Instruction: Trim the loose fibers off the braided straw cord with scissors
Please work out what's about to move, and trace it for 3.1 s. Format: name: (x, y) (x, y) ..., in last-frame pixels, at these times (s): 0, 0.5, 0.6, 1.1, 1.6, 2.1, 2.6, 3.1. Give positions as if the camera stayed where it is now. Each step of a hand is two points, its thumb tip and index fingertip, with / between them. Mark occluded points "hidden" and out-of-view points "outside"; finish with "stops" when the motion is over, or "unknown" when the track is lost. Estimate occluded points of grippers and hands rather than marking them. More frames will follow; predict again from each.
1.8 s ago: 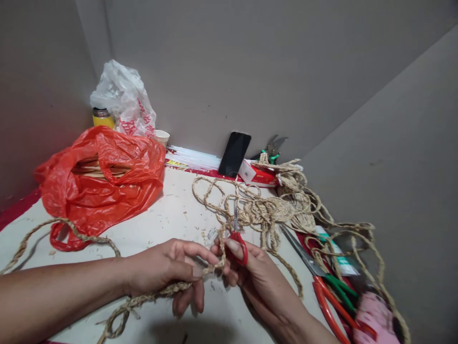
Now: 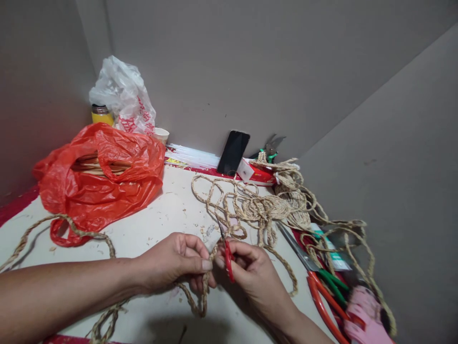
small red-handled scissors: (226, 250) (230, 249) (232, 249) (216, 255) (215, 254) (217, 258) (220, 253) (215, 263)
braided straw cord: (213, 255) (207, 249) (206, 245) (201, 235) (200, 236) (198, 237) (195, 231) (194, 233)
left hand: (216, 262)/(206, 262) (208, 254)/(203, 252) (207, 253)/(201, 251) (200, 238)/(197, 236) (201, 243)/(198, 238) (199, 243)/(194, 239) (195, 234)/(191, 233) (195, 233)/(192, 234)
right hand: (211, 260)/(220, 268) (219, 257)/(226, 269) (223, 255)/(229, 267) (216, 267)/(227, 278) (217, 265)/(226, 276) (217, 265)/(230, 282) (223, 260)/(234, 279) (217, 270)/(227, 278)

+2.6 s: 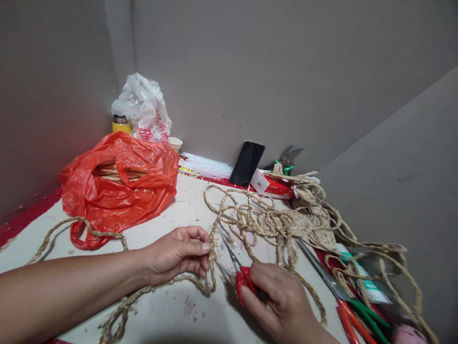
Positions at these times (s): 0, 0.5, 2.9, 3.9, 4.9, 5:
small red-handled scissors: (238, 269) (232, 280) (271, 245) (269, 227) hidden hidden
braided straw cord: (213, 244) (212, 245) (231, 261) (232, 264) (221, 266) (222, 265)
left hand: (214, 247)/(208, 245) (213, 246)/(209, 246) (219, 284)/(215, 276) (229, 313)/(219, 294) (217, 271)/(223, 262) (218, 273)/(224, 264)
right hand: (242, 278)/(254, 301) (235, 288)/(246, 299) (262, 247)/(260, 244) (266, 229)/(263, 218) unknown

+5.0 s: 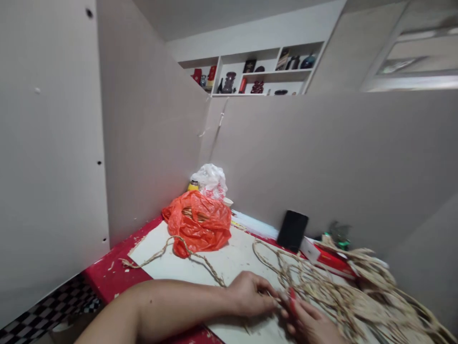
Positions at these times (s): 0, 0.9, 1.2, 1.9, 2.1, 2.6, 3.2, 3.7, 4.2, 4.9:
small red-handled scissors: hidden (302, 291) (302, 292) (292, 290) (291, 289) (288, 288) (286, 287) (290, 287) (288, 286) (306, 291)
left hand: (276, 305)/(282, 302) (286, 303)/(276, 300) (282, 303)/(272, 298) (270, 304)/(269, 303) (270, 305)/(269, 306) (273, 308)/(274, 309) (274, 309)/(278, 311) (274, 307)/(273, 309) (272, 302)/(266, 301) (280, 305)/(275, 309)

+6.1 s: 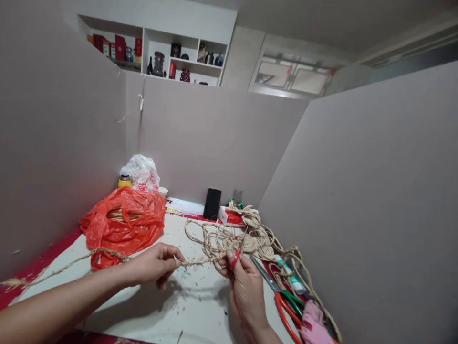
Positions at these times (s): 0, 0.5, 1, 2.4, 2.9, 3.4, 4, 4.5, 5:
small red-handled scissors: (238, 253) (273, 228) (256, 211) (218, 242) (214, 245) (212, 248) (202, 262) stops
braided straw cord: (199, 262) (191, 243) (182, 219) (203, 255) (202, 254) (194, 240) stops
left hand: (185, 263)/(184, 266) (163, 258)/(164, 262) unknown
right hand: (227, 250)/(227, 255) (260, 222)/(264, 225) (246, 206)/(247, 210) (211, 243)/(211, 249) (209, 246)/(210, 252) (207, 252)/(210, 258) (203, 268)/(211, 271) (203, 266)/(209, 275) (201, 266)/(209, 270)

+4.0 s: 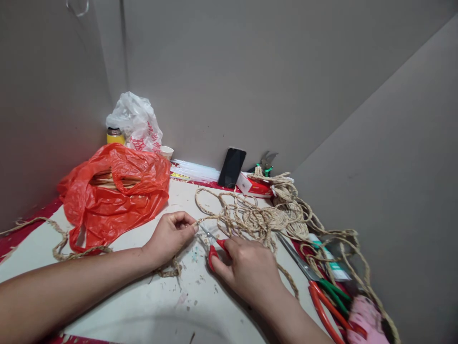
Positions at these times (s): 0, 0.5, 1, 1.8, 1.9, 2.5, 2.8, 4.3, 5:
small red-handled scissors: (214, 246) (213, 245) (212, 242) (211, 245) (210, 245) (217, 236) (221, 235) (219, 240) (217, 241)
left hand: (202, 228)/(196, 229) (204, 227)/(198, 228) (204, 228)/(197, 228) (202, 229)/(198, 229) (202, 230)/(197, 231) (200, 221)/(200, 222) (200, 221)/(203, 226) (202, 223)/(204, 220) (201, 223)/(203, 220)
right hand: (216, 253)/(226, 258) (216, 252)/(224, 263) (214, 252)/(223, 256) (212, 252)/(221, 259) (212, 252)/(221, 261) (219, 243)/(221, 242) (221, 242)/(226, 252) (222, 245)/(229, 260) (219, 247)/(226, 258)

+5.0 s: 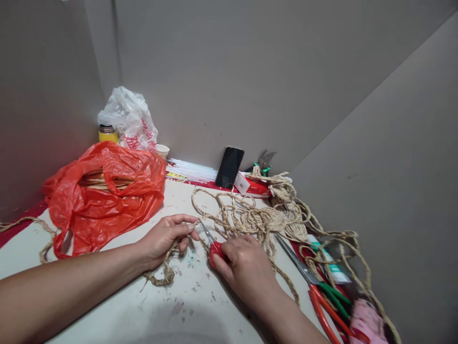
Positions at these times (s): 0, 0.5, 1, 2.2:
small red-handled scissors: (213, 245) (226, 241) (243, 232) (219, 249)
braided straw cord: (199, 222) (201, 224) (213, 246) (199, 224)
left hand: (197, 227)/(199, 223) (199, 227)/(202, 225) (215, 263)/(207, 255) (199, 231)/(199, 228)
right hand: (216, 251)/(223, 263) (218, 238)/(222, 256) (229, 232)/(230, 245) (224, 256)/(234, 264)

